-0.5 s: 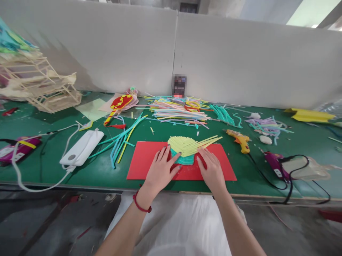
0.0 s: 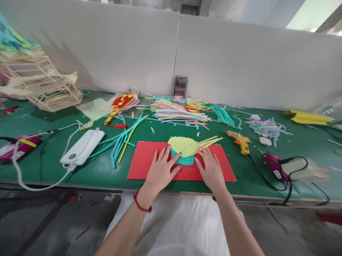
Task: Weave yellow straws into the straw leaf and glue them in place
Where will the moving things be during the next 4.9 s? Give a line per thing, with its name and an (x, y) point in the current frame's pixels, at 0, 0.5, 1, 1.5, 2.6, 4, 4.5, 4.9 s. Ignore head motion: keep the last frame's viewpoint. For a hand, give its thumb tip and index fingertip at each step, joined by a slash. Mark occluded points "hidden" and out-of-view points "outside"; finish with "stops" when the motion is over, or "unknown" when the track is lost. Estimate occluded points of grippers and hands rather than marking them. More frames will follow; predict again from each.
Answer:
orange-yellow hot glue gun: (241, 141) (241, 141) (241, 141) (241, 141) (241, 141) (241, 139) (233, 132) (209, 147)
right hand: (196, 159)/(197, 152) (199, 159)/(197, 150) (197, 161)/(193, 154) (195, 162)/(191, 152) (194, 161)/(195, 148) (239, 144)/(244, 144) (237, 142)/(233, 142) (203, 154)/(211, 152)

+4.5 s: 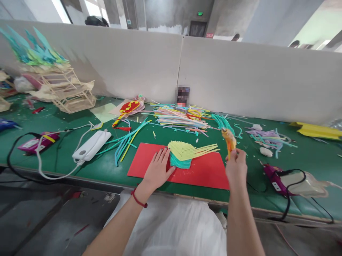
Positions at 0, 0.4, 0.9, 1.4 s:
orange-yellow hot glue gun: (230, 140) (205, 153) (203, 154) (205, 153)
left hand: (174, 166)/(170, 150) (174, 166)/(170, 151) (174, 168)/(170, 150) (169, 143)/(166, 133)
right hand: (233, 150)/(231, 150) (199, 160)/(208, 159) (200, 158)/(207, 161) (202, 159)/(209, 161)

